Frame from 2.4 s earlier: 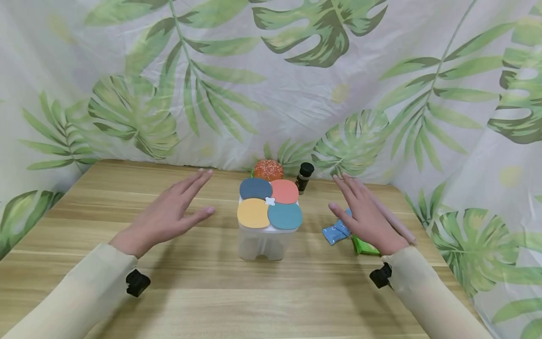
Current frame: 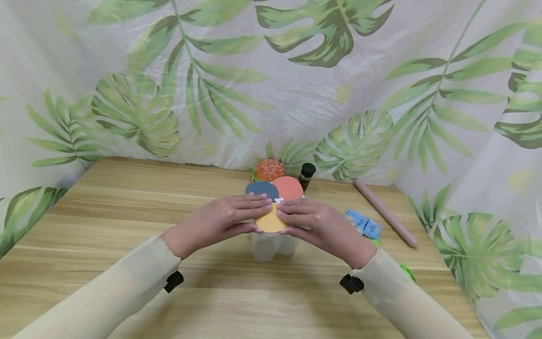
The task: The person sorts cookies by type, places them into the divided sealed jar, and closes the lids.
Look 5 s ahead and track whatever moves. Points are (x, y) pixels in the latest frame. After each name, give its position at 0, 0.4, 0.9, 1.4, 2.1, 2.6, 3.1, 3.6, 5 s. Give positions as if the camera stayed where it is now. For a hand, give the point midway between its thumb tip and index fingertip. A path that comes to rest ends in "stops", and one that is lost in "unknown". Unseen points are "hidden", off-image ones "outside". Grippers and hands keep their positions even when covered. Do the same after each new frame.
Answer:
left hand: (255, 220) (255, 220) (256, 218) (257, 217) (257, 208) (255, 203) (256, 203) (258, 205) (260, 208)
right hand: (271, 224) (270, 223) (272, 222) (271, 217) (274, 209) (280, 202) (283, 202) (283, 200) (323, 199)

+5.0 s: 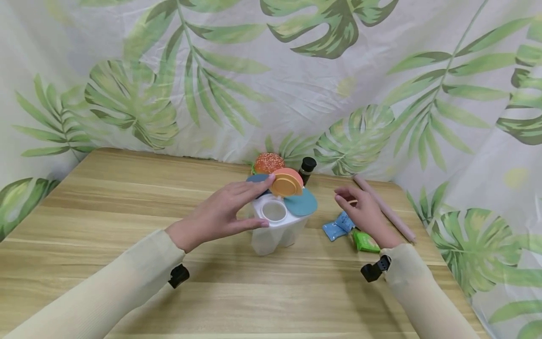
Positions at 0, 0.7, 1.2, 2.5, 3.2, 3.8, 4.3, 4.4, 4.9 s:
blue cookie packet with yellow edge: (345, 221) (345, 219) (347, 218) (340, 201) (316, 193) (283, 204) (272, 210) (272, 212) (276, 215)
right hand: (324, 194) (334, 217) (335, 216) (332, 192) (308, 187) (275, 200) (266, 210) (266, 211) (268, 214)

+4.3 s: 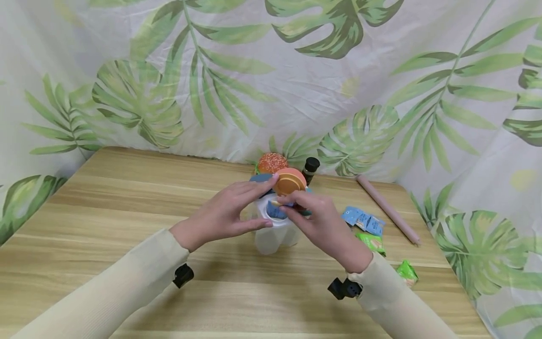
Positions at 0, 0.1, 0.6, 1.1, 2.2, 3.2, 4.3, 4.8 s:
blue cookie packet: (351, 216) (351, 216) (351, 216) (351, 216) (351, 216) (354, 211) (349, 191) (336, 179)
right hand: (269, 209) (269, 210) (271, 214) (271, 214) (340, 202) (341, 204) (342, 181) (331, 171)

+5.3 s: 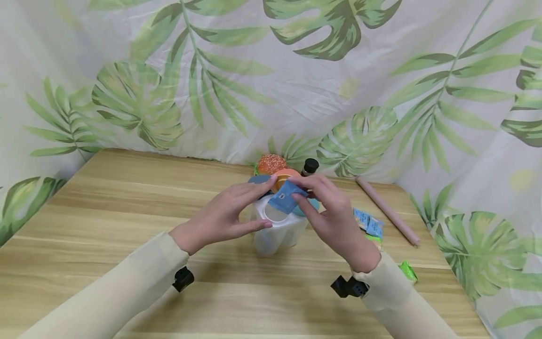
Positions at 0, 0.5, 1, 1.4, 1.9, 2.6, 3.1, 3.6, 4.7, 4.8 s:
blue cookie packet: (287, 197) (276, 206) (274, 211) (273, 211) hidden hidden hidden hidden hidden hidden
right hand: (282, 191) (270, 199) (265, 208) (264, 213) (267, 216) (293, 202) (330, 196) (329, 222) (327, 216) (328, 215)

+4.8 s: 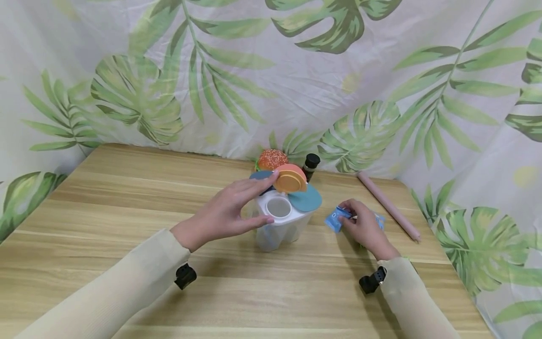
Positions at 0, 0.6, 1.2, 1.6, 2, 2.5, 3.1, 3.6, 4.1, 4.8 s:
blue cookie packet: (338, 218) (345, 201) (333, 185) (300, 193) (281, 201) (277, 210) stops
right hand: (329, 211) (338, 194) (329, 180) (297, 190) (275, 198) (269, 210) (270, 213) (292, 210) (343, 196) (345, 210)

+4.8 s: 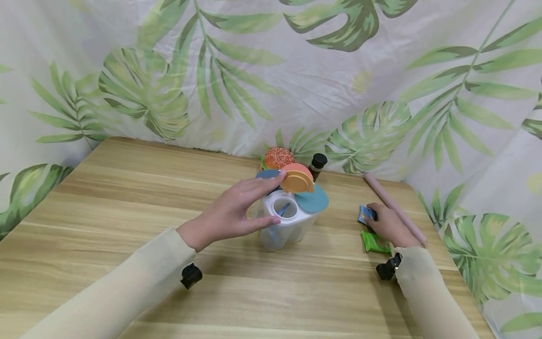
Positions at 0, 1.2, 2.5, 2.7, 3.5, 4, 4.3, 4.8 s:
blue cookie packet: (367, 215) (366, 208) (309, 195) (296, 200) (283, 210) stops
right hand: (351, 211) (356, 200) (310, 192) (297, 198) (280, 212) (278, 214) (278, 216) (286, 215)

